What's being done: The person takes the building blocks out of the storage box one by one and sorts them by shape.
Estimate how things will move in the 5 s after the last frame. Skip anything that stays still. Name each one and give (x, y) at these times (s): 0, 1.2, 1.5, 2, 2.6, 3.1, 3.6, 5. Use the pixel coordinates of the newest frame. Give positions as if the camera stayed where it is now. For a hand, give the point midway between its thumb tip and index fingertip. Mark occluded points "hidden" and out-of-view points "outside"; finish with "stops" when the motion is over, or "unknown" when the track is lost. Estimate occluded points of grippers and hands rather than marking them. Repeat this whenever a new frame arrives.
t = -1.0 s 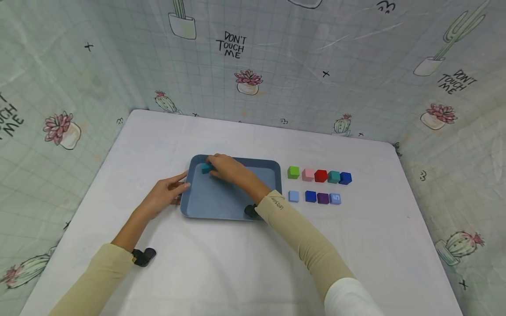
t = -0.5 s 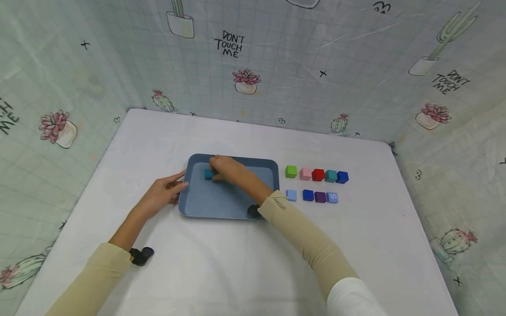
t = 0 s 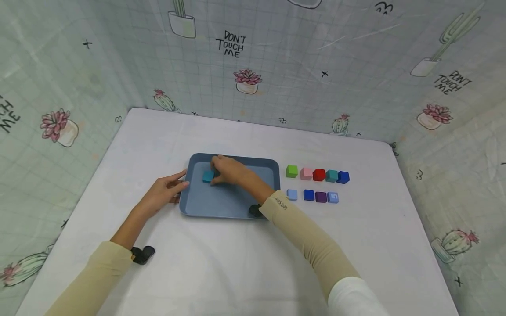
teal cube block: (208, 176) (215, 173) (219, 173) (226, 175) (234, 180) (243, 182) (255, 183) (330, 189)
right hand: (209, 177) (217, 173) (221, 173) (228, 175) (235, 180) (246, 182) (259, 185) (331, 192)

